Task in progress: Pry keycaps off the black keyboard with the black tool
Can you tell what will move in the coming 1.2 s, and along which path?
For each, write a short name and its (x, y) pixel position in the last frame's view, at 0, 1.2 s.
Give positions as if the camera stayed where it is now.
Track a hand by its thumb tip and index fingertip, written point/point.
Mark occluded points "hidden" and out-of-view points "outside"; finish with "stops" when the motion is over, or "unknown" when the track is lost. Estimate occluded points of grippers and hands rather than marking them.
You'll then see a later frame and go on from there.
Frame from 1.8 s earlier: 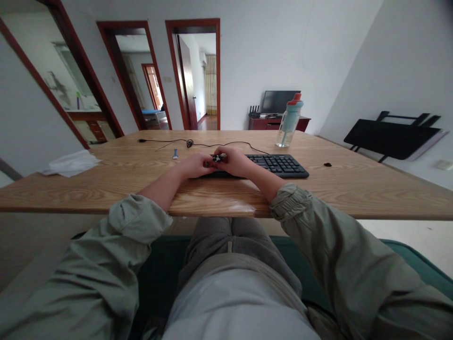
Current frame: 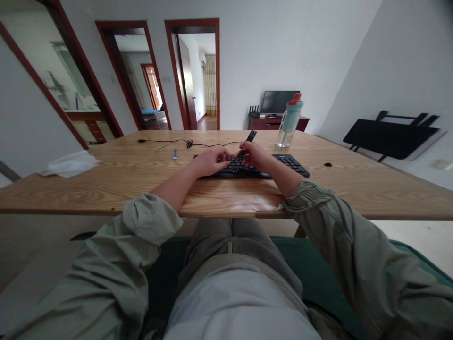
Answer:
left hand: (228, 164)/(230, 161) (245, 163)/(243, 154)

